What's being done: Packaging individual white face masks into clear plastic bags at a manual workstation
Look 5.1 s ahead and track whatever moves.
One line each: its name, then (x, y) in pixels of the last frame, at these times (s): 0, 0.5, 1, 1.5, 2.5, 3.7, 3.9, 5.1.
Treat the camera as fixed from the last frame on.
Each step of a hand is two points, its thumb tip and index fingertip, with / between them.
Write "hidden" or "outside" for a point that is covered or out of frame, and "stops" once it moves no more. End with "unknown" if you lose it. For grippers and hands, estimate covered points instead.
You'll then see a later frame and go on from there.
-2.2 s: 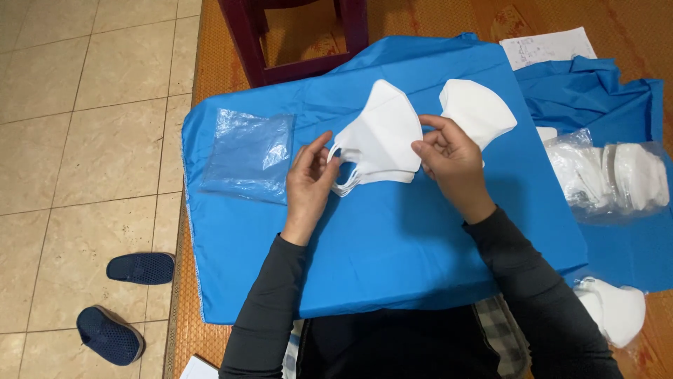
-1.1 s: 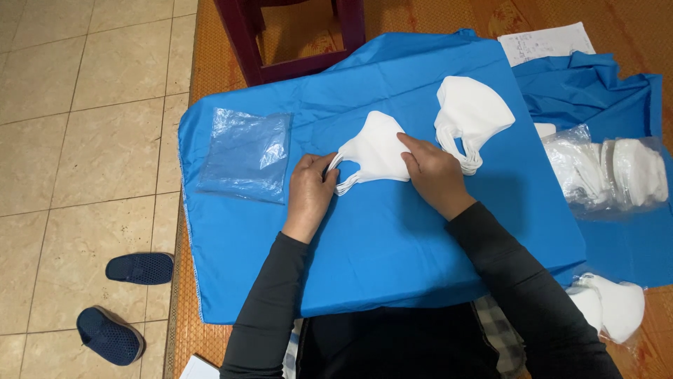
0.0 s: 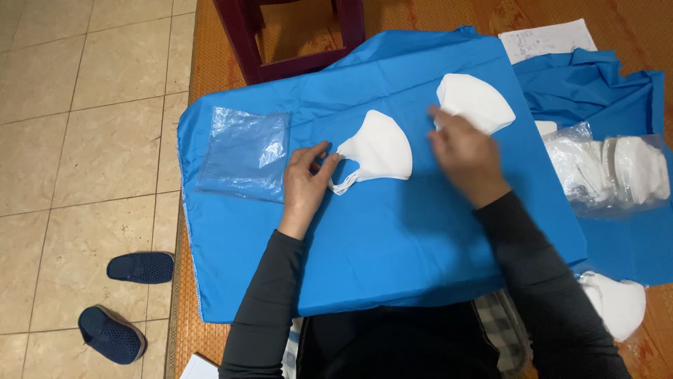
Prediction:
white face mask: (475, 103) (475, 103) (470, 104) (426, 99) (377, 144) (376, 146) (377, 152) (377, 152)
left hand: (337, 157)/(326, 144) (326, 152)/(323, 142) (326, 153)/(323, 142) (336, 159)/(329, 128) (333, 166)/(334, 150) (335, 169)/(331, 152) (340, 164)/(330, 149) (333, 156)/(328, 144)
right hand: (426, 131)/(431, 114) (483, 117)/(501, 86) (486, 117)/(499, 81) (454, 103)/(454, 96) (409, 146)/(404, 128) (412, 148)/(399, 134) (431, 129)/(431, 109) (484, 123)/(504, 87)

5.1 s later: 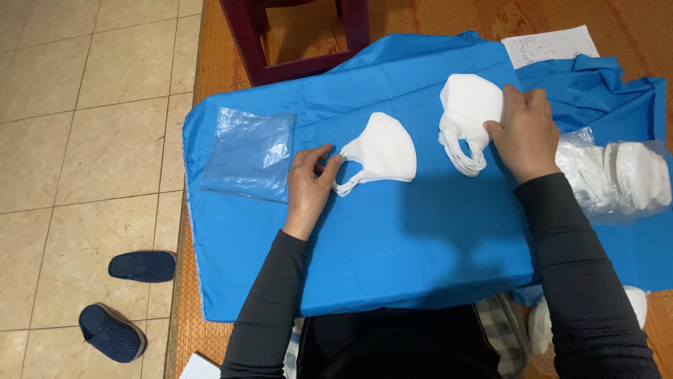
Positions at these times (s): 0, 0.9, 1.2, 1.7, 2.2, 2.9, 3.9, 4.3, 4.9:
white face mask: (475, 107) (464, 99) (397, 126) (384, 140) (380, 147) stops
white face mask: hidden hidden (479, 110) (479, 110) (479, 110) (479, 110) (474, 108) (468, 106) (388, 130)
left hand: (337, 157)/(332, 145) (338, 157)/(334, 141) (360, 179)/(334, 125) (334, 161)/(336, 143) (336, 171)/(339, 149) (345, 164)/(332, 145) (337, 158)/(329, 141) (338, 159)/(333, 139) (349, 166)/(329, 127)
right hand: (488, 127)/(508, 92) (502, 97)/(503, 97) (433, 137)/(434, 129) (414, 147)/(415, 121) (411, 155)/(401, 141) (429, 139)/(425, 121) (485, 124)/(505, 91) (496, 103)/(498, 92) (424, 140)/(421, 118)

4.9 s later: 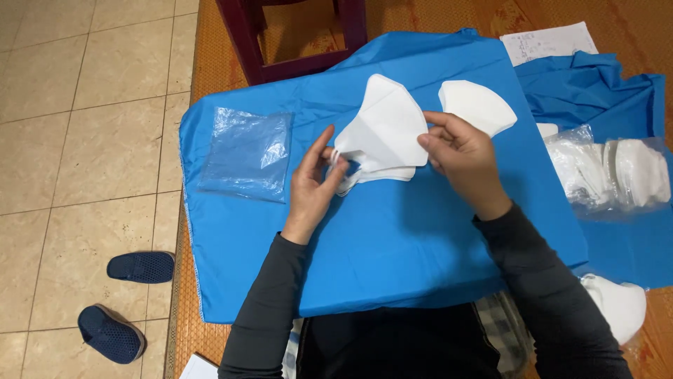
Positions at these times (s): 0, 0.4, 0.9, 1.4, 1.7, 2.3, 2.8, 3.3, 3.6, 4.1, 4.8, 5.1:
white face mask: (386, 128) (379, 140) (379, 146) (379, 147) (383, 147) (383, 147) (383, 147) (383, 147) (383, 147) hidden hidden hidden
white face mask: (478, 107) (478, 107) (478, 107) (478, 107) (478, 107) (478, 107) (473, 109) (428, 101) (383, 122) (380, 140) (379, 147) (379, 147)
left hand: (347, 166)/(327, 126) (333, 162)/(333, 144) (341, 169)/(338, 146) (334, 169)/(336, 152) (345, 163)/(329, 146) (336, 157)/(327, 142) (336, 157)/(326, 141) (343, 163)/(329, 126) (345, 164)/(332, 131) (333, 162)/(333, 143) (334, 168)/(336, 152) (334, 169)/(336, 153)
right hand: (423, 138)/(420, 116) (411, 143)/(407, 122) (407, 151)/(396, 139) (412, 153)/(398, 143) (430, 135)/(425, 117) (483, 119)/(502, 95) (492, 114)/(505, 99) (463, 111)/(457, 99) (419, 137)/(418, 107) (413, 145)/(409, 123) (411, 153)/(397, 143) (412, 152)/(397, 143)

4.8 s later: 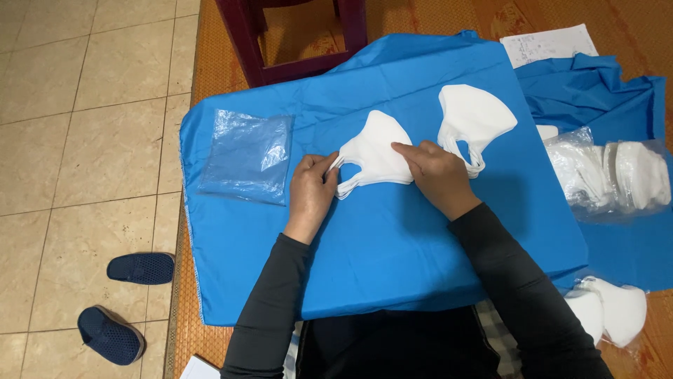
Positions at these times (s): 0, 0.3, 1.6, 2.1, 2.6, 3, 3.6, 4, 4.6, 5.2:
white face mask: (475, 116) (475, 116) (472, 112) (458, 97) (382, 134) (380, 142) (379, 148) stops
left hand: (333, 170)/(336, 154) (334, 170)/(336, 155) (340, 162)/(328, 143) (342, 162)/(332, 136) (340, 162)/(329, 133) (336, 164)/(337, 146) (335, 168)/(336, 151) (337, 172)/(338, 155) (344, 170)/(336, 146) (342, 160)/(330, 145)
right hand: (411, 154)/(396, 145) (412, 154)/(396, 145) (483, 126)/(502, 96) (495, 96)/(497, 95) (417, 142)/(414, 118) (415, 144)/(414, 121) (411, 150)/(405, 133) (409, 153)/(401, 142) (411, 154)/(404, 143) (477, 124)/(489, 92)

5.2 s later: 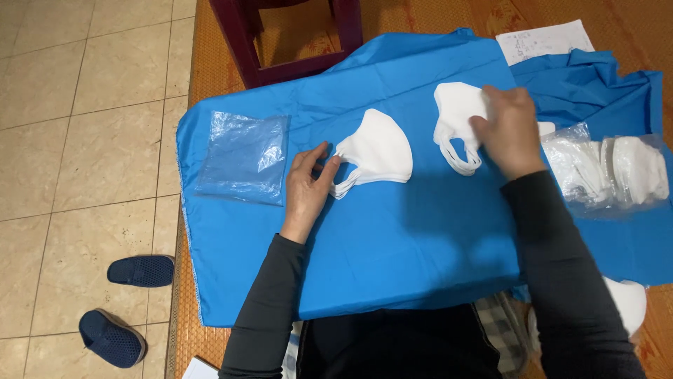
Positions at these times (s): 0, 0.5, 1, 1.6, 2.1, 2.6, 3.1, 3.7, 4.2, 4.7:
white face mask: (463, 112) (465, 110) (408, 119) (379, 140) (376, 146) stops
white face mask: hidden hidden hidden (472, 112) (472, 112) (472, 112) (472, 112) (467, 111) (453, 100) (383, 129)
left hand: (339, 160)/(327, 145) (335, 158)/(326, 142) (346, 173)/(335, 128) (334, 161)/(330, 142) (337, 166)/(332, 148) (333, 170)/(335, 149) (342, 164)/(329, 144) (337, 160)/(327, 140) (337, 160)/(328, 137) (340, 164)/(324, 132)
right hand: (473, 122)/(485, 90) (478, 124)/(496, 92) (436, 123)/(436, 114) (409, 141)/(408, 119) (403, 148)/(396, 131) (405, 150)/(395, 141) (431, 133)/(428, 115) (473, 126)/(494, 94) (485, 94)/(490, 93) (413, 136)/(412, 113)

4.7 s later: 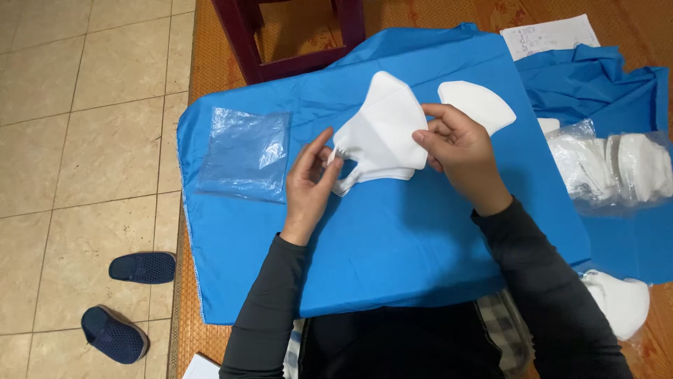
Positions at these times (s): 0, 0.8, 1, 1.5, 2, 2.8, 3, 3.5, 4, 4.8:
white face mask: (386, 126) (379, 142) (379, 144) (379, 144) (382, 145) (382, 145) (382, 145) (382, 145) hidden hidden
white face mask: (477, 105) (477, 105) (477, 105) (477, 105) (477, 105) (470, 109) (471, 105) (381, 126) (382, 134) (378, 143)
left hand: (341, 162)/(326, 129) (335, 167)/(332, 146) (335, 170)/(335, 147) (337, 168)/(336, 148) (339, 160)/(331, 142) (339, 160)/(329, 139) (341, 160)/(329, 140) (361, 182)/(334, 128) (334, 158)/(331, 137) (344, 162)/(334, 143)
right hand: (417, 134)/(415, 110) (405, 145)/(401, 127) (404, 146)/(396, 135) (407, 144)/(400, 132) (486, 114)/(514, 73) (494, 113)/(501, 110) (502, 97)/(512, 97) (423, 132)/(425, 105) (419, 133)/(420, 109) (407, 144)/(400, 128)

